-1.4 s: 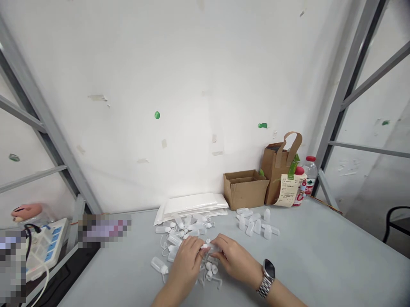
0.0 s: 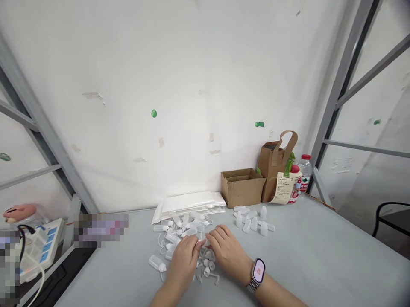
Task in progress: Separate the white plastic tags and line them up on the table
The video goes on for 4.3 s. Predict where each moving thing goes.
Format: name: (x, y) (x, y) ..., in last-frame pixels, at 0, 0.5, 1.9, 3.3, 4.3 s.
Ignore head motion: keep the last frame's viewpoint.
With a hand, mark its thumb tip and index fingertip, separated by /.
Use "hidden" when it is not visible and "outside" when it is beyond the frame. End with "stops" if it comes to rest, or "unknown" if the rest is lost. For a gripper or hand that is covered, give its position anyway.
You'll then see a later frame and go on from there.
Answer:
small translucent plastic bottle: (206, 242) (207, 242) (211, 238) (272, 209) (271, 217)
left hand: (201, 240)/(200, 253) (200, 239)/(200, 252) (205, 248)/(205, 230) (203, 245)/(205, 241) (192, 237)/(196, 229)
right hand: (210, 243)/(204, 239) (209, 244)/(202, 237) (216, 237)/(211, 234) (269, 208)/(271, 210) (268, 214)/(272, 215)

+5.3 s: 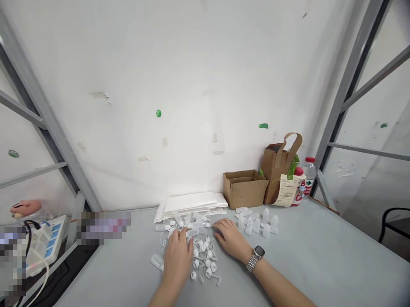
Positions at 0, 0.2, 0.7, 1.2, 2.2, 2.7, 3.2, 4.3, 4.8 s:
small translucent plastic bottle: (192, 233) (192, 233) (192, 233) (193, 237) (213, 235) (207, 237) stops
left hand: (188, 237)/(188, 229) (187, 239)/(188, 230) (188, 239)/(189, 232) (191, 239)/(192, 236) (201, 239)/(204, 249) (193, 230)/(197, 243) (190, 230)/(195, 241) (203, 238)/(201, 252) (203, 237)/(201, 250)
right hand: (217, 234)/(212, 229) (218, 234)/(217, 233) (221, 232)/(216, 229) (218, 234)/(213, 230) (216, 226)/(215, 235) (212, 233)/(210, 237) stops

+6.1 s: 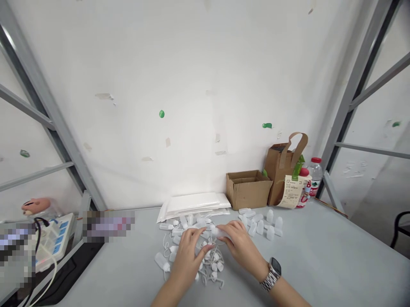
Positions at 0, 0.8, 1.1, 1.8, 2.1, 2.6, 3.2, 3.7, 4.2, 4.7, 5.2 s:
small translucent plastic bottle: (217, 232) (231, 224) (256, 206) (260, 214) (261, 217) hidden hidden hidden (260, 218) stops
white nozzle cap with tether: (207, 235) (208, 243) (209, 242) (204, 245) hidden hidden hidden hidden hidden hidden hidden
small translucent plastic bottle: hidden hidden hidden hidden hidden hidden (194, 247) (201, 245) (206, 241) (219, 233) (225, 229)
white nozzle cap with tether: hidden hidden hidden hidden hidden hidden hidden (210, 248) (209, 246) (212, 241) (220, 234)
left hand: (209, 244)/(208, 232) (205, 243)/(209, 250) (206, 243)/(209, 240) (201, 241)/(206, 239) (201, 241)/(205, 238) (190, 239)/(195, 235) (188, 255)/(198, 245) (195, 248)/(200, 242) (206, 242)/(206, 234) (207, 246)/(211, 249) (209, 242)/(211, 249)
right hand: (223, 235)/(216, 229) (236, 224)/(229, 226) (254, 206)/(254, 202) (257, 212)/(256, 211) (260, 215)/(258, 214) (261, 215)/(259, 215) (259, 213)/(259, 212) (239, 216)/(236, 210) (210, 249)/(207, 241) (214, 234)/(218, 239) (224, 223)/(228, 235)

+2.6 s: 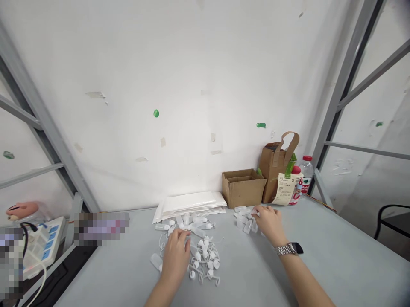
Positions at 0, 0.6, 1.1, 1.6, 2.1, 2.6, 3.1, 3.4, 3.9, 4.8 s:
small translucent plastic bottle: hidden (191, 247) (197, 244) (202, 240) (215, 231) (220, 227) (213, 241) (211, 242) (209, 242) (208, 241)
white nozzle cap with tether: hidden hidden (206, 247) (206, 245) (208, 240) (216, 232) (205, 242) (203, 242) (202, 240) (201, 239)
left hand: (187, 239)/(191, 235) (185, 254)/(194, 244) (191, 247)/(196, 242) (202, 241)/(202, 234) (203, 245)/(207, 248) (205, 241)/(207, 248) (204, 243)/(208, 244) (200, 238)/(204, 250) (199, 237)/(202, 248) (200, 239)/(204, 245)
right hand: (256, 213)/(254, 212) (254, 210)/(254, 210) (235, 215)/(232, 209) (206, 248)/(203, 240) (209, 232)/(213, 238) (219, 222)/(223, 233) (211, 232)/(213, 248) (208, 240)/(207, 243) (210, 241)/(203, 237) (210, 247)/(202, 240)

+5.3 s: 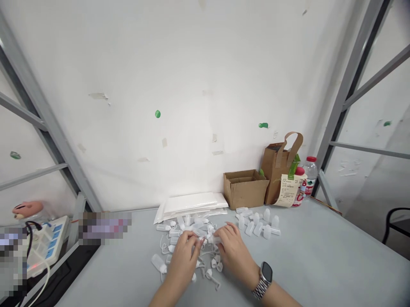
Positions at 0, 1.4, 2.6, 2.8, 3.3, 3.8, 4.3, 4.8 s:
small translucent plastic bottle: (215, 239) (226, 225) (250, 217) stops
small translucent plastic bottle: hidden hidden (184, 241) (185, 238) (205, 244) (210, 245) (207, 242) (202, 237)
white nozzle cap with tether: hidden hidden hidden hidden (214, 245) (216, 243) (214, 239) (210, 234)
left hand: (200, 238)/(202, 250) (202, 249)/(208, 254) (179, 244)/(182, 235) (182, 239)/(183, 230) (201, 244)/(203, 236) (204, 249)/(210, 242) (201, 247)/(208, 236) (199, 243)/(204, 230)
right hand: (224, 244)/(212, 241) (232, 224)/(227, 228) (249, 214)/(248, 213) (249, 211)/(249, 212) (218, 231)/(215, 228) (214, 234)/(219, 250) (217, 231)/(219, 248) (219, 228)/(218, 238)

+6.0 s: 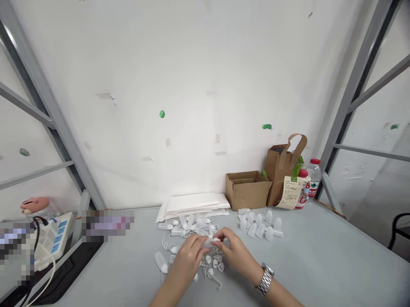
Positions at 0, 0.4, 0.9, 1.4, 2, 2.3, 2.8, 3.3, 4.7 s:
small translucent plastic bottle: (207, 243) (209, 243) (205, 238) (205, 240) (202, 236) (209, 241) (245, 225) (249, 219) (248, 226)
white nozzle cap with tether: (216, 240) (216, 240) (212, 233) (214, 238) (211, 235) hidden hidden hidden hidden
small translucent plastic bottle: hidden hidden hidden hidden hidden hidden hidden (182, 251) (215, 242)
left hand: (204, 247)/(210, 239) (205, 248)/(211, 239) (202, 242)/(204, 235) (200, 241)/(205, 237) (199, 240)/(201, 229) (204, 244)/(205, 231) (178, 240)/(181, 233) (184, 246)/(183, 244) (205, 247)/(208, 250)
right hand: (214, 239)/(214, 243) (214, 238)/(215, 247) (217, 234)/(214, 232) (220, 234)/(222, 243) (218, 233)/(217, 240) (216, 232)/(214, 236) (247, 220)/(248, 226) (247, 212)/(246, 211) (217, 230)/(221, 242)

